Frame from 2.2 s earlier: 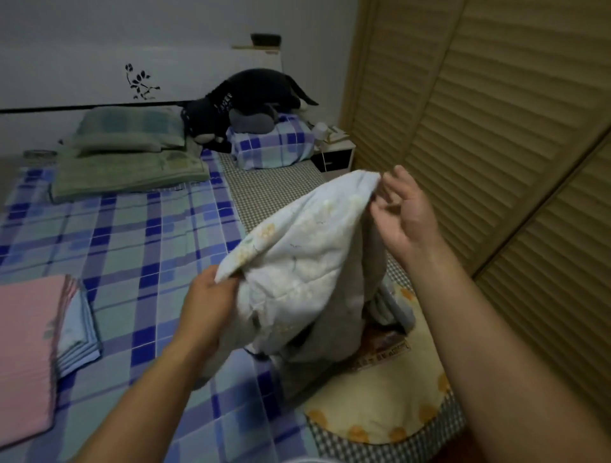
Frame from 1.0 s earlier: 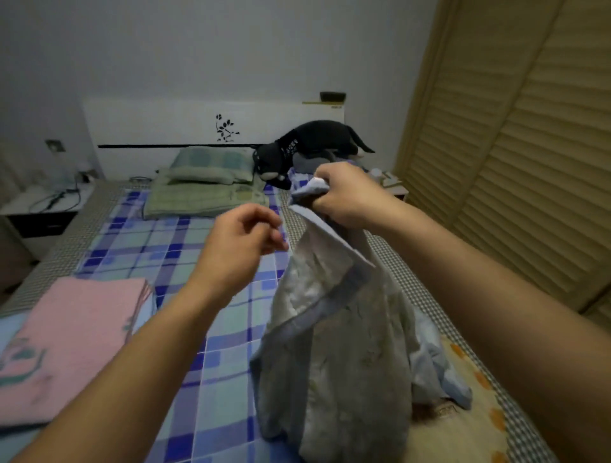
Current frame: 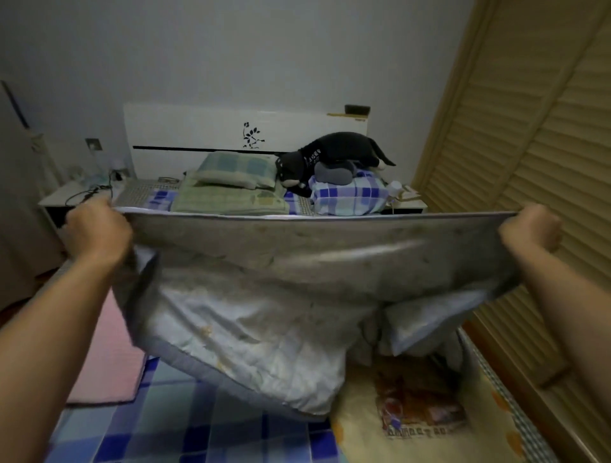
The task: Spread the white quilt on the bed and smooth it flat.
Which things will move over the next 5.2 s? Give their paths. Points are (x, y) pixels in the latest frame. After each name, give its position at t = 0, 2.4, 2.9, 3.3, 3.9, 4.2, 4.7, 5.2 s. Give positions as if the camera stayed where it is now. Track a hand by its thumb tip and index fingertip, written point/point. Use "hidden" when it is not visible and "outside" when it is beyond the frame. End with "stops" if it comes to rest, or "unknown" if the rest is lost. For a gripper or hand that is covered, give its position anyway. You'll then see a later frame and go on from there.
white floral quilt with gray trim: (296, 291) hidden (274, 136) (288, 322) outside outside outside outside

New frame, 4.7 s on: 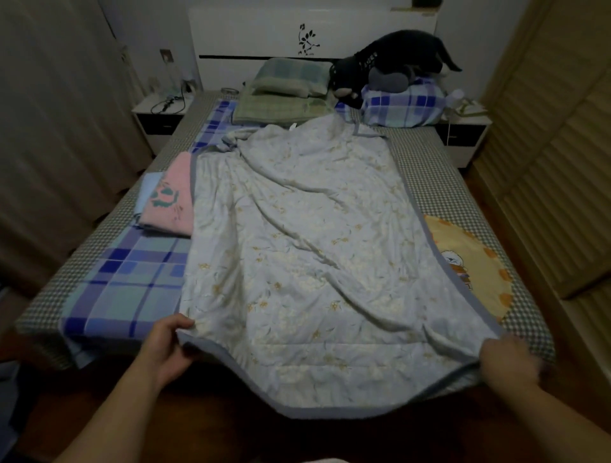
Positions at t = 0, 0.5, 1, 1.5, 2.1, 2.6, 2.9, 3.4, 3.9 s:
white floral quilt with gray trim: (315, 258) (226, 255) (205, 255) (208, 252) (193, 233) (188, 231) (188, 230) (196, 212) (277, 196)
left hand: (195, 325)/(214, 312) (81, 351)/(60, 365) (104, 342)/(89, 355) (126, 344)/(118, 346) (172, 339)/(175, 322) (164, 331)/(176, 317) (161, 321)/(180, 315) (197, 294)/(198, 292) (328, 165)/(339, 133)
right hand: (486, 357)/(489, 356) (266, 322)/(260, 297) (314, 324)/(298, 302) (315, 315)/(335, 306) (170, 333)/(167, 324) (182, 343)/(176, 321) (188, 345)/(180, 323) (189, 310)/(206, 277) (352, 152)/(341, 134)

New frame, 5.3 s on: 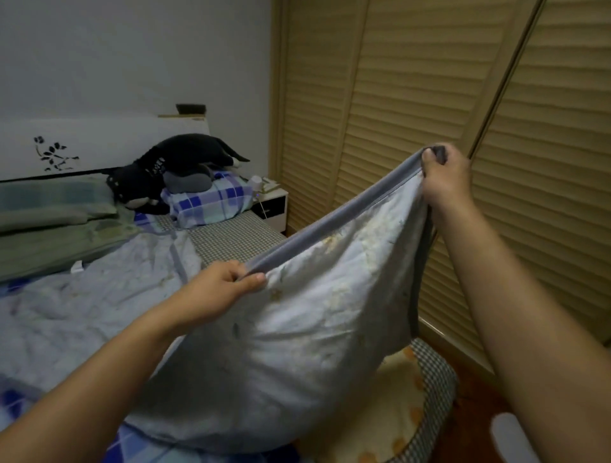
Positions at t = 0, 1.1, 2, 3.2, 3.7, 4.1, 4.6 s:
white floral quilt with gray trim: (263, 339) (249, 384) (212, 395) (243, 374) (230, 371) (232, 363) (232, 376)
left hand: (268, 276)/(250, 299) (248, 327)/(257, 311) (293, 351)/(279, 342) (251, 342)/(221, 337) (295, 390)/(281, 380) (281, 393)/(272, 389) (210, 375)/(193, 397)
right hand: (426, 150)/(419, 152) (433, 231)/(425, 223) (339, 318)/(325, 312) (386, 234)/(389, 249) (394, 227)/(398, 241) (409, 212)/(405, 226) (419, 217)/(410, 210)

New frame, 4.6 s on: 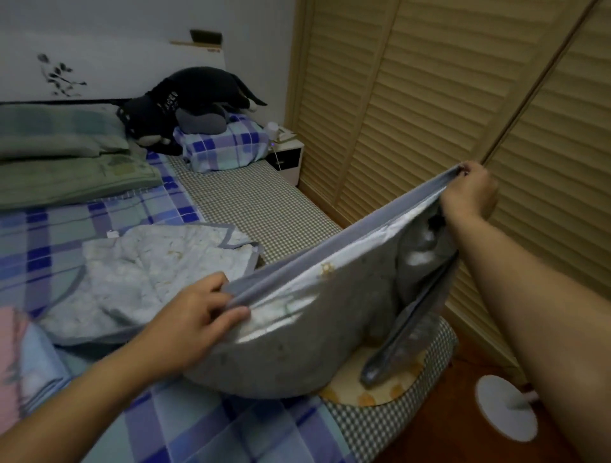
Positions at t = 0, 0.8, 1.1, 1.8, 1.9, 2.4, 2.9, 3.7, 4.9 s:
white floral quilt with gray trim: (263, 315) (254, 365) (287, 131) (254, 313) (260, 341) (276, 342) (274, 327) (259, 315) (247, 312)
left hand: (246, 311)/(227, 330) (187, 379)/(194, 361) outside (192, 400)/(206, 386) (196, 441)/(212, 425) (192, 459)/(202, 432) (195, 416)/(213, 396) (232, 390)/(235, 389) (125, 366)/(140, 337)
right hand: (468, 175)/(458, 167) (444, 380)/(430, 383) (526, 26)/(511, 18) (426, 352)/(416, 338) (415, 381)/(402, 370) (444, 437)/(431, 419) (449, 390)/(446, 382) (474, 291)/(464, 290) (419, 336)/(419, 329)

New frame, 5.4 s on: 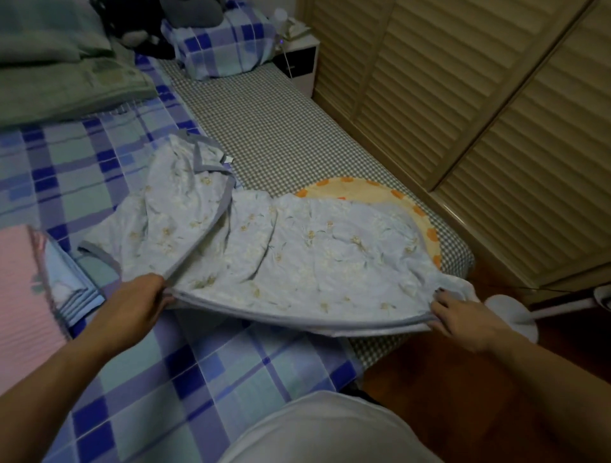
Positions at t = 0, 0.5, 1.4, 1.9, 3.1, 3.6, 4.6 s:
white floral quilt with gray trim: (263, 248) (268, 248) (273, 283) (274, 279) (272, 265) (242, 263) outside
left hand: (170, 293)/(158, 299) (148, 316)/(148, 314) (175, 394)/(174, 379) (242, 402)/(250, 369) (299, 356)/(318, 346) (297, 323)/(292, 318) (237, 83)/(250, 58)
right hand: (431, 322)/(437, 316) (453, 311)/(454, 314) (446, 417)/(425, 391) (439, 383)/(432, 361) (441, 316)/(429, 290) (281, 354)/(302, 342) unknown

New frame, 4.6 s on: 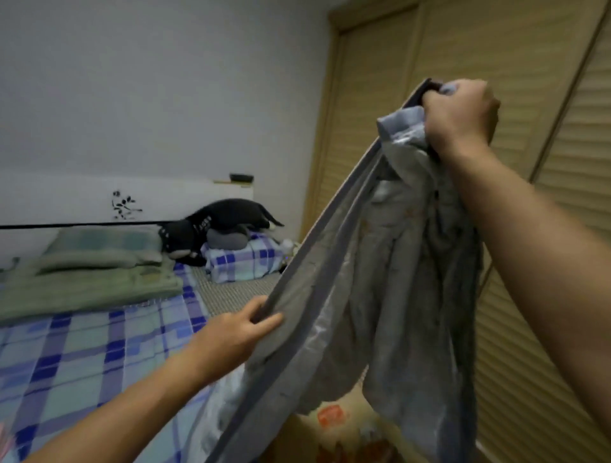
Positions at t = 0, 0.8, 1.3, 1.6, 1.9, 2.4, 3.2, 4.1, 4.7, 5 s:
white floral quilt with gray trim: (368, 291) (309, 333) (269, 368) (287, 358) (324, 334) (360, 375) (406, 411) (407, 407) (406, 392) (417, 410)
left hand: (265, 334)/(274, 317) (208, 358)/(208, 335) (269, 419)/(260, 395) (310, 375)/(288, 369) (276, 393)/(277, 387) (264, 430)/(284, 431) (402, 393)/(371, 374) (400, 404)/(382, 398) (362, 416)/(372, 431) outside
right hand: (433, 98)/(433, 104) (361, 148)/(369, 148) (313, 187)/(325, 185) (333, 175)/(344, 173) (387, 159)/(386, 156) (408, 229)/(396, 220) (403, 227)/(401, 224) (422, 222)/(415, 219) (453, 190)/(444, 191) (442, 208)/(434, 211)

